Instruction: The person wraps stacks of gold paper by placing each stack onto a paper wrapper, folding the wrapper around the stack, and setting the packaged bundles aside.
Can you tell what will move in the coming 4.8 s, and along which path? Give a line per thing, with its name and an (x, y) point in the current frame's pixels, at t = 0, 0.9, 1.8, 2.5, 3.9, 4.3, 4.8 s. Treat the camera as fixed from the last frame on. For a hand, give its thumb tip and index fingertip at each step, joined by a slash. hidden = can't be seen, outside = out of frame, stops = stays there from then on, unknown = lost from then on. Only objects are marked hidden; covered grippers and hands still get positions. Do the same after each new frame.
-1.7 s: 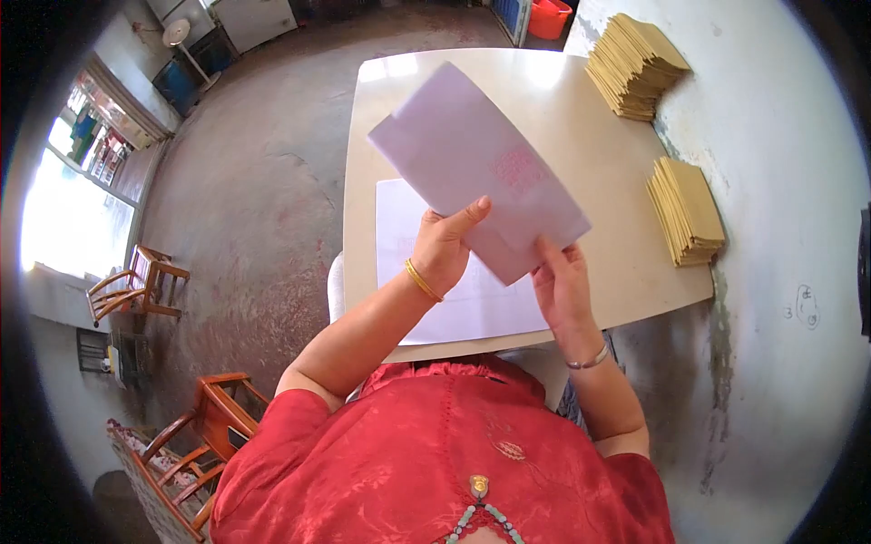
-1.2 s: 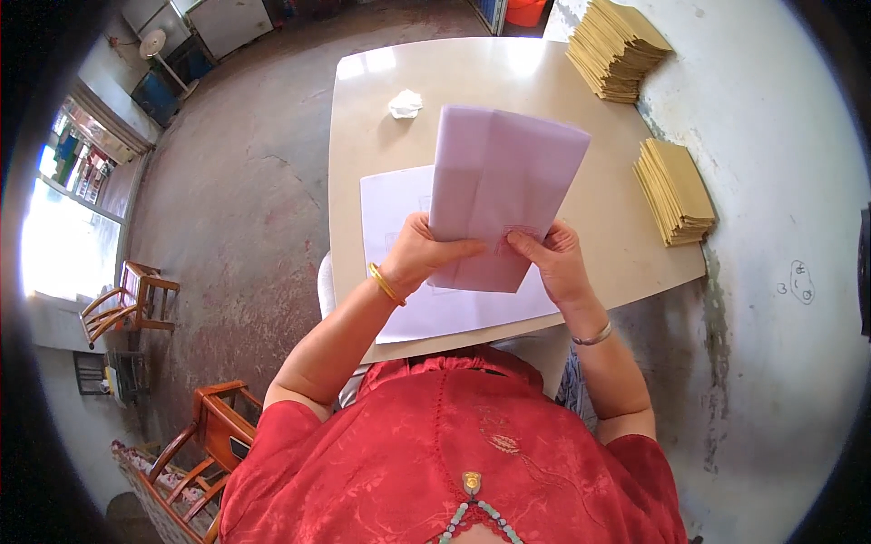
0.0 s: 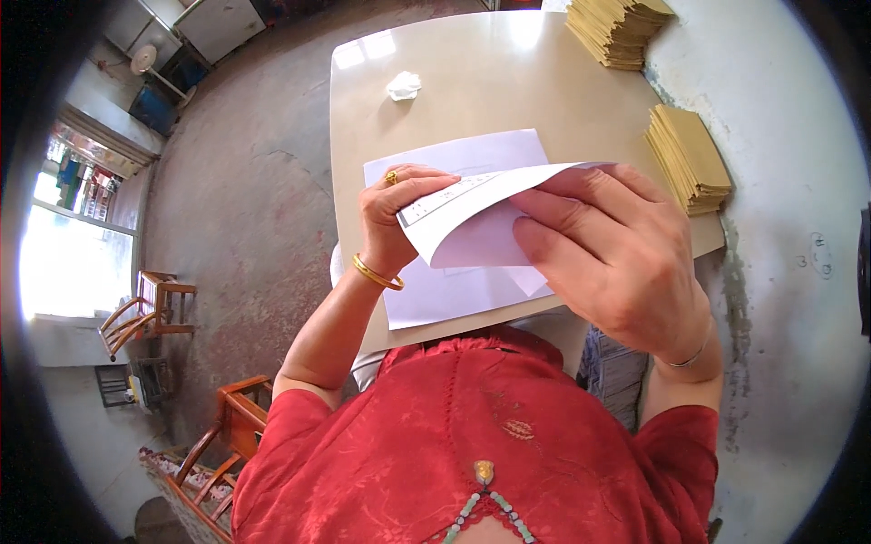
white printed paper packet with gold paper inside: (487, 218) (484, 221) (477, 211) (483, 216) (475, 185) (474, 165) (487, 165)
right hand: (545, 256)/(541, 233) (537, 267)/(527, 231) (533, 266)/(520, 228) (518, 229)/(500, 207) (506, 189)/(500, 172) (508, 180)/(490, 155) (495, 227)/(500, 209)

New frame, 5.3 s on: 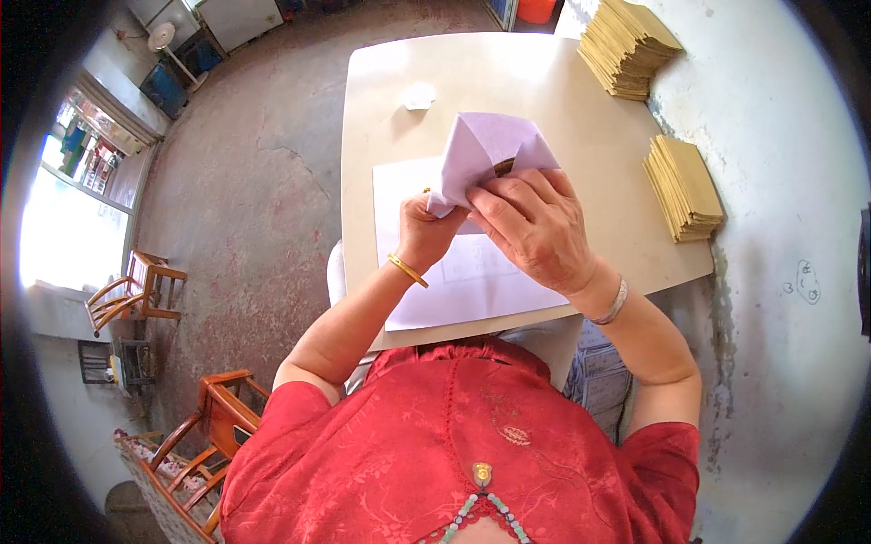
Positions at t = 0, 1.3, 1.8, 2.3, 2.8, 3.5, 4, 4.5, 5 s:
white printed paper packet with gold paper inside: (487, 163) (505, 217) (508, 262) (510, 271) stops
left hand: (465, 210)/(466, 205) (479, 229)/(482, 220) (481, 264)/(494, 236) (481, 277)/(499, 252) (482, 287)/(497, 265) (483, 281)/(501, 259) (489, 282)/(506, 262) stops
right hand: (489, 215)/(492, 211) (554, 184)/(561, 134) (551, 229)/(523, 208) (556, 224)/(537, 224) (559, 234)/(552, 232) (571, 255)/(543, 237) (554, 236)/(546, 217) (543, 240)/(540, 225) (548, 229)/(548, 225)

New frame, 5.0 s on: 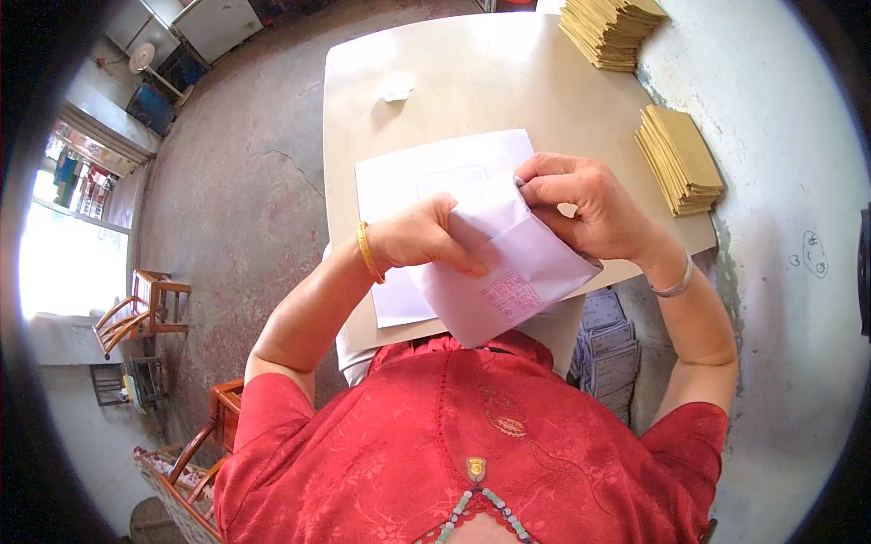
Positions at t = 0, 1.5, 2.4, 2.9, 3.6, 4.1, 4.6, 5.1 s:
white printed paper packet with gold paper inside: (499, 261) (503, 264) (485, 258) (489, 240) (479, 198) (477, 208) stops
left hand: (478, 275)/(494, 253) (469, 283)/(482, 267) (456, 267)/(471, 245) (464, 199)/(472, 185) (446, 265)/(459, 251) (491, 307)/(518, 261) (492, 312)/(518, 267) (471, 272)/(481, 224)
right hand: (529, 213)/(528, 209) (513, 203)/(509, 216) (522, 242)/(509, 238) (523, 222)/(522, 212) (516, 265)/(503, 236) (457, 207)/(438, 176) (451, 219)/(430, 185) (516, 180)/(518, 169)

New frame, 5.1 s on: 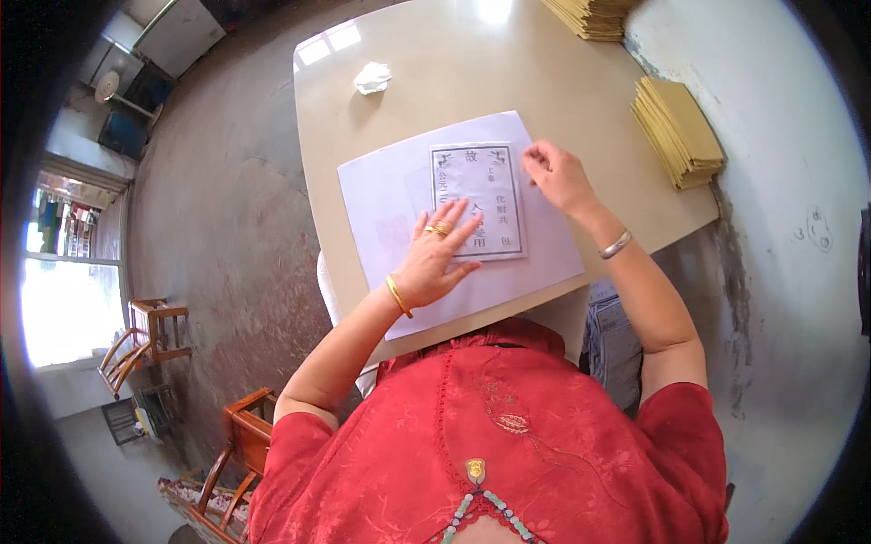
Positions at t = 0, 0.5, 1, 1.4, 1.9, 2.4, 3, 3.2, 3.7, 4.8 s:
white printed paper packet with gold paper inside: (478, 200) (469, 199) (651, 327) (631, 349) hidden hidden hidden hidden hidden hidden
stack of gold paper: (686, 122) (686, 122) (686, 122) (686, 122) (686, 122) (686, 122) (701, 105) (567, 102) (460, 205) (459, 208)
left hand: (475, 267)/(481, 217) (428, 240)/(428, 194) (441, 220)/(453, 184) (428, 229)/(438, 194) (422, 253)/(434, 226) (421, 261)/(431, 240) (429, 265)/(432, 247) (433, 272)/(438, 251) (436, 238)/(420, 206) (436, 248)/(415, 209)
right hand: (512, 166)/(513, 153) (487, 202)/(498, 185) (651, 352)/(655, 346) (588, 346)/(590, 343) (674, 246)/(672, 235) (675, 139)/(684, 139) (709, 126)/(710, 127) (617, 131)/(618, 124) (471, 263)/(460, 237) (489, 245)/(489, 197)

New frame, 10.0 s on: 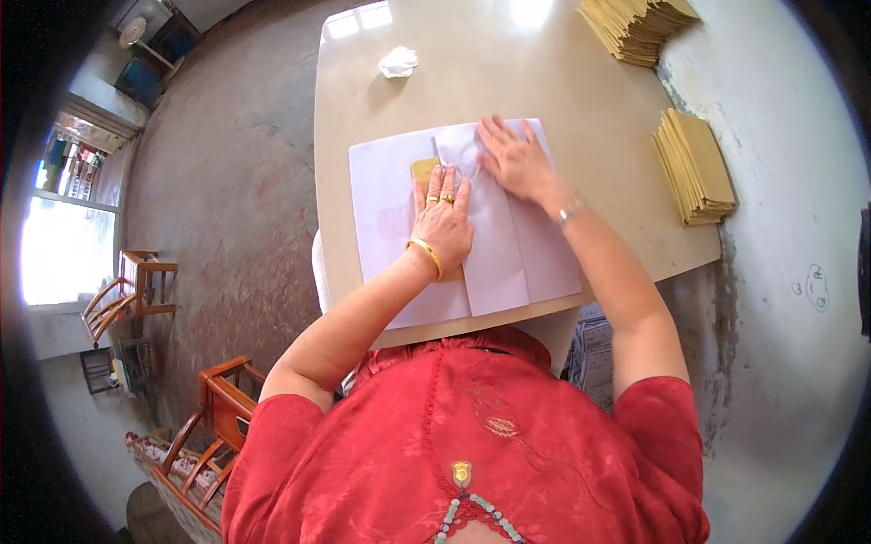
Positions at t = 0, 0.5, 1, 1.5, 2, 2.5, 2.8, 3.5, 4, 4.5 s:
stack of gold paper: (441, 220) (441, 220) (441, 220) (422, 235) (448, 223) hidden hidden hidden hidden hidden
white paper wrapper sheet with red stamp: (449, 224) (447, 224) (451, 217) (443, 209) (446, 211) (468, 213) (472, 217) (472, 216) (470, 215) (480, 212)
left hand: (459, 222)/(459, 181) (465, 219)/(462, 179) (465, 215)/(464, 176) (394, 165)/(353, 135) (410, 202)/(397, 162) (465, 206)/(445, 165) (476, 218)/(460, 182) (475, 268)/(460, 210) (466, 236)/(458, 181) (441, 239)/(442, 198)
right hand: (477, 160)/(479, 128) (512, 270)/(520, 221) (499, 173)/(503, 173) (501, 185)/(508, 191) (501, 176)/(510, 181) (493, 178)/(500, 178) (493, 180)/(502, 183) (477, 196)/(506, 176) (477, 195)/(506, 177) (481, 189)/(500, 171)

